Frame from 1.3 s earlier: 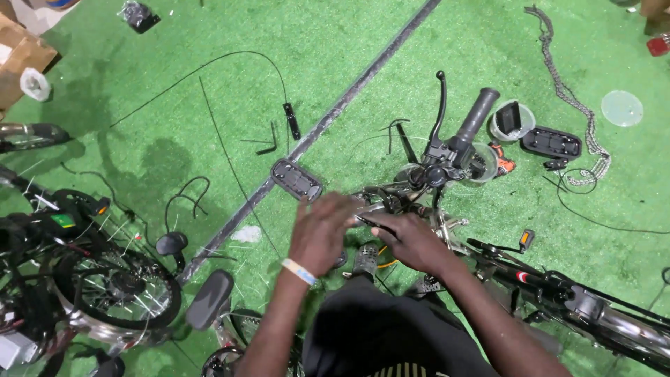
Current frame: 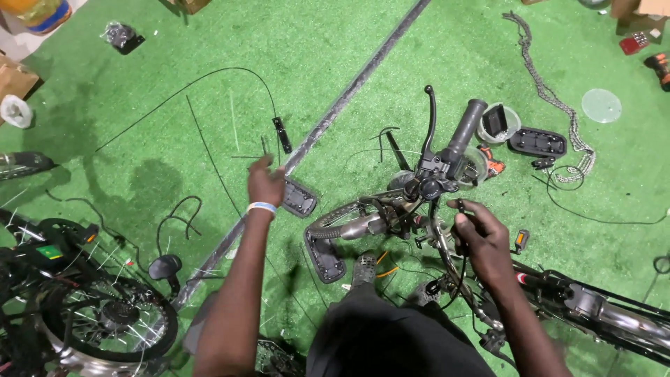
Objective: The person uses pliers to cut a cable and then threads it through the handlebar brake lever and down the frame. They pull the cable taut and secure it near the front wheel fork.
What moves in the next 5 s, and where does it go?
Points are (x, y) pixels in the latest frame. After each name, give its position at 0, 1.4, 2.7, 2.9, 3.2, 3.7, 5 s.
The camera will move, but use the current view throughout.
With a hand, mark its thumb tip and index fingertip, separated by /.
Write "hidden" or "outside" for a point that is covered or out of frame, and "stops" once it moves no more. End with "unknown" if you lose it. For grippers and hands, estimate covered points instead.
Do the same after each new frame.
thin silver brake wire: (270, 215) (256, 193) (249, 188) (248, 185) (314, 172) (293, 198) (270, 232)
black cable housing with metal tip: (464, 257) (452, 215) (450, 217) (449, 216) (450, 211) (435, 242) (359, 238)
bicycle handlebar with brake lever: (438, 171) (426, 168) (419, 170) (417, 172) (418, 170) (411, 182) (411, 182)
left hand: (284, 170)/(272, 158) (395, 158)/(402, 159) (391, 162)/(397, 158) (385, 173)/(398, 163) (343, 174)/(352, 170) (216, 230)/(215, 219) (222, 290)/(227, 278)
right hand: (459, 217)/(452, 203) (404, 120)/(446, 104) (431, 126)/(442, 117) (428, 125)/(442, 117) (414, 120)/(444, 113) (416, 176)/(409, 180) (392, 147)/(377, 141)

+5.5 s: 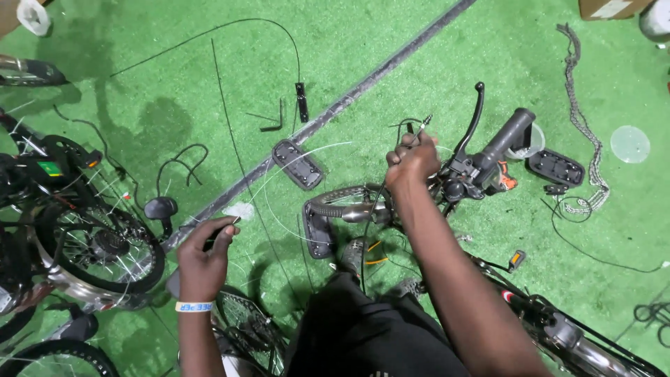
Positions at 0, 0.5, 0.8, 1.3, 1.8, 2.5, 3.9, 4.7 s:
thin silver brake wire: (288, 165) (321, 174) (269, 188) (276, 178) (276, 175) (271, 176) (413, 152) (429, 157)
black cable housing with metal tip: (371, 215) (382, 220) (389, 231) (461, 274) (472, 274) (482, 235) (455, 255) (465, 250)
bicycle handlebar with brake lever: (468, 171) (468, 171) (468, 171) (468, 171) (468, 171) (468, 171) (468, 171) (463, 185)
left hand: (229, 229)/(234, 218) (270, 210)/(255, 188) (430, 153)/(435, 125) (441, 154)/(441, 152) (435, 154)/(434, 153) (416, 163)/(425, 170) (418, 160)/(420, 155) (439, 162)/(446, 166)
right hand: (432, 136)/(423, 132) (441, 148)/(438, 145) (428, 156)/(425, 149) (445, 198)/(442, 196) (467, 197)/(458, 199) (470, 216)/(457, 213) (489, 160)/(490, 157) (473, 129)/(492, 119)

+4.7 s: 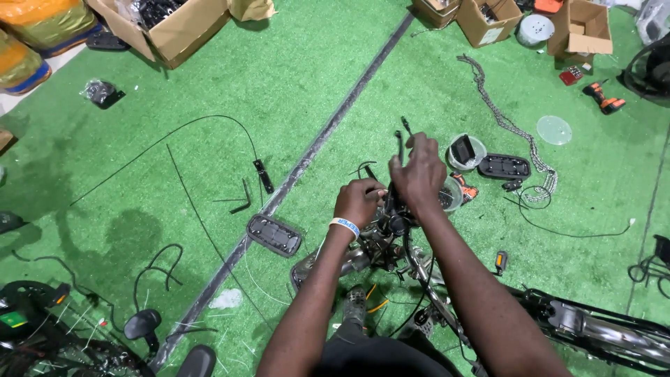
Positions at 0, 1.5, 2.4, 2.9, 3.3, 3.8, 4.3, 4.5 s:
thin silver brake wire: (372, 192) (366, 189) (343, 197) (345, 202) (331, 207) (338, 205) (333, 205) (339, 198)
black cable housing with metal tip: (431, 262) (417, 234) (413, 224) (415, 228) (414, 228) (418, 233) stops
bicycle handlebar with brake lever: (401, 207) (395, 196) (391, 187) (391, 186) (389, 186) (391, 191) (388, 192) (388, 196)
right hand: (397, 158)/(409, 146) (412, 164)/(410, 160) (410, 163)/(407, 159) (410, 162)/(408, 157) (408, 163)/(407, 157) (409, 164)/(406, 161) stops

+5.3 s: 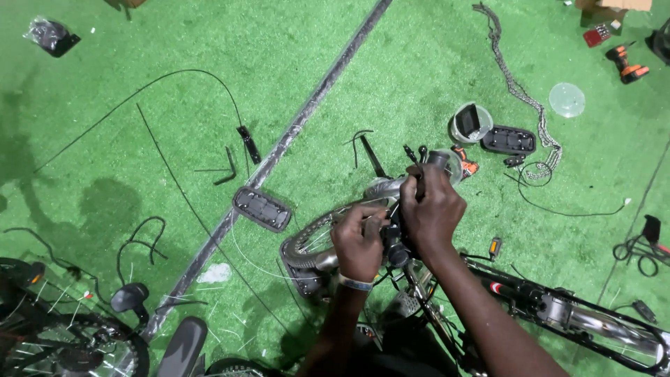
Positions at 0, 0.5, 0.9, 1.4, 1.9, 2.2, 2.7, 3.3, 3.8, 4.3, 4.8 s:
thin silver brake wire: (330, 218) (318, 232) (316, 222) (313, 227) (314, 222) (314, 217) (316, 212) (301, 219) (305, 218) (317, 221) (320, 212)
left hand: (375, 214)/(384, 215) (368, 217)/(380, 219) (369, 216)/(376, 215) (375, 212)/(376, 206) (377, 205)/(378, 203) (380, 206)/(381, 206) (378, 211)/(381, 211) (383, 208)/(380, 211) (374, 217)/(380, 218) (368, 226)/(377, 225) (365, 222)/(376, 224)
right hand: (415, 176)/(415, 172) (385, 184)/(414, 170) (401, 179)/(418, 161) (397, 182)/(418, 161) (398, 180)/(419, 160) (398, 177)/(417, 157) (400, 179)/(418, 161) (402, 179)/(420, 162) (397, 179)/(415, 165) (393, 181)/(409, 169) (393, 184)/(408, 171)

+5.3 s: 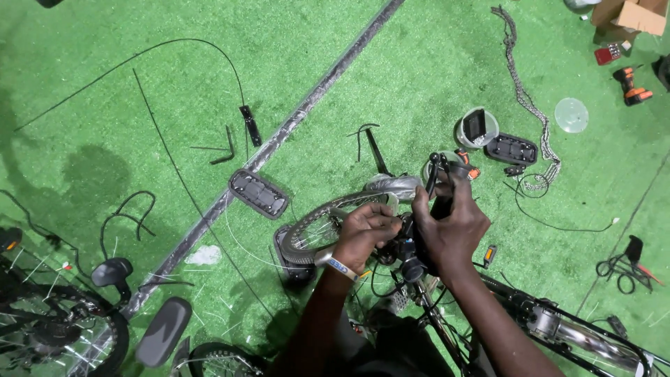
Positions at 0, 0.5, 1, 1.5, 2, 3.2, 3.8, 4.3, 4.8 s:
thin silver brake wire: (330, 215) (327, 207) (327, 207) (329, 209) (327, 210) (329, 202) (328, 202) (331, 196) (331, 197)
left hand: (397, 228)/(391, 213) (405, 220)/(391, 215) (399, 232)/(376, 233) (404, 226)/(379, 220) (397, 232)/(374, 230) (405, 226)/(390, 206) (412, 229)/(405, 213) (403, 233)/(392, 225) (412, 222)/(405, 208)
right hand: (422, 185)/(442, 174) (422, 188)/(444, 178) (427, 191)/(444, 179) (431, 192)/(448, 184) (431, 192)/(446, 186) (435, 191)/(454, 186) stops

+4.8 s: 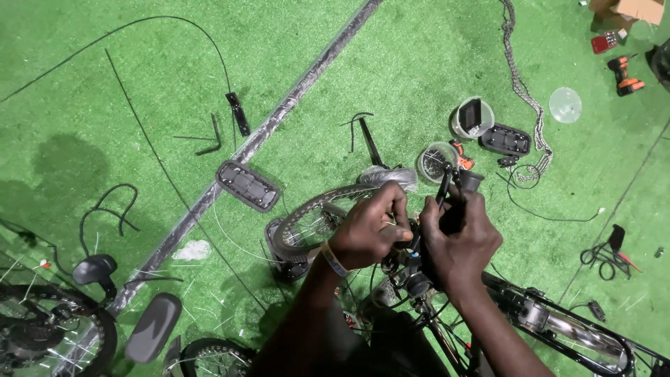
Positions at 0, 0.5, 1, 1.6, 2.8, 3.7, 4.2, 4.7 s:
left hand: (408, 227)/(402, 212) (407, 228)/(390, 210) (402, 235)/(385, 223) (408, 236)/(389, 224) (407, 241)/(384, 236) (407, 244)/(385, 241) (419, 218)/(400, 210) (407, 238)/(379, 229)
right hand: (431, 196)/(452, 190) (433, 195)/(452, 189) (430, 198)/(448, 190) (432, 197)/(453, 189) (433, 202)/(453, 195) (435, 202)/(463, 188) (438, 201)/(438, 198) (443, 201)/(443, 196)

